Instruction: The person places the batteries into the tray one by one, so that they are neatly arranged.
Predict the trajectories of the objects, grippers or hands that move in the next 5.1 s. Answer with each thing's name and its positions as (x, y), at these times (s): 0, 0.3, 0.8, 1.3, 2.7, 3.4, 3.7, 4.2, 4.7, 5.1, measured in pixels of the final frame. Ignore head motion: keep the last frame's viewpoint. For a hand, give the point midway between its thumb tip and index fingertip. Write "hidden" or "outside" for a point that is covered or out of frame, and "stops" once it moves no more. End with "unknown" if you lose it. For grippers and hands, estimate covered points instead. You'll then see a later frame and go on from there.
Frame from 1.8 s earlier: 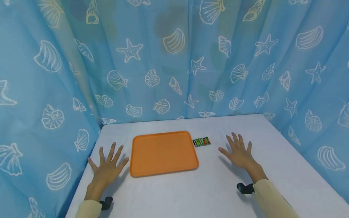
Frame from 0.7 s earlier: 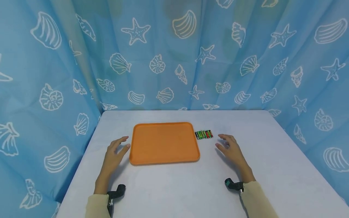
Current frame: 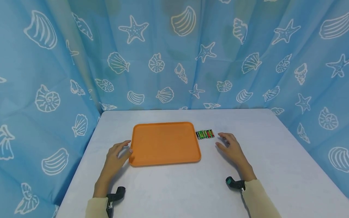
red and black battery: (212, 133) (212, 133) (212, 133) (212, 133) (215, 134) (208, 129) (203, 130) (195, 128) (185, 129) (178, 131)
right hand: (218, 137) (217, 137) (216, 135) (214, 133) (215, 133) (207, 130) (203, 130) (195, 129) (186, 130) (179, 131)

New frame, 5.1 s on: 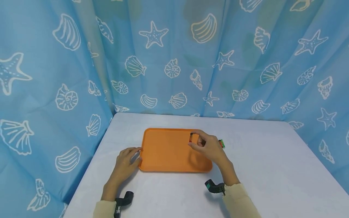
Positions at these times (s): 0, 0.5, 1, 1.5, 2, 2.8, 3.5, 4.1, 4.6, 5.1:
red and black battery: (191, 137) (181, 139) (172, 140) (163, 140) (152, 141) (145, 148) stops
right hand: (192, 138) (182, 139) (173, 140) (164, 139) (155, 141) (148, 148) (147, 149) (148, 147) (150, 148) (167, 138)

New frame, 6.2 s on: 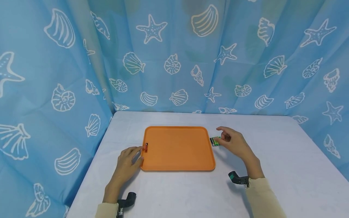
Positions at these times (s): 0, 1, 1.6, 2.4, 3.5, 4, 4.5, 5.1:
green battery: (226, 140) (226, 140) (228, 142) (227, 139) (199, 138) (185, 140) (171, 141) (155, 143)
right hand: (216, 134) (226, 140) (228, 142) (227, 140) (200, 138) (187, 140) (173, 141) (158, 144)

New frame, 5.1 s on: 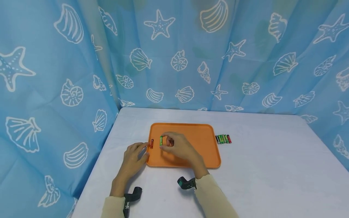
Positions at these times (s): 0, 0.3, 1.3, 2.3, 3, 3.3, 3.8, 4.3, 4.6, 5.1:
green battery: (161, 140) (157, 143) stops
right hand: (164, 141) (160, 143) (158, 143) (172, 139) (194, 138) (207, 135) (227, 132) (231, 137) stops

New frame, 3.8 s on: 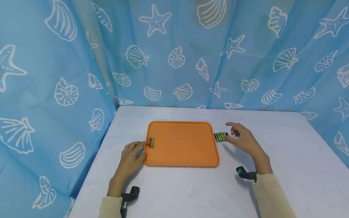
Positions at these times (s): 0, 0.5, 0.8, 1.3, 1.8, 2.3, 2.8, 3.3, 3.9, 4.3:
red and black battery: (227, 135) (227, 135) (228, 136) (229, 136) (225, 133) (216, 134) (207, 136) (197, 136) (181, 139) (172, 140)
right hand: (226, 131) (229, 135) (228, 136) (229, 136) (225, 134) (217, 134) (208, 136) (198, 136) (183, 139) (174, 140)

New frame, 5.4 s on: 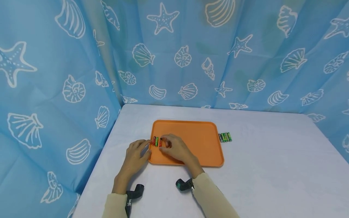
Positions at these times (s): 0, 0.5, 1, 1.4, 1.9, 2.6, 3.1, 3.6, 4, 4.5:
right hand: (164, 142) (163, 141) (167, 140) (176, 137) (195, 136) (216, 134) (230, 136) stops

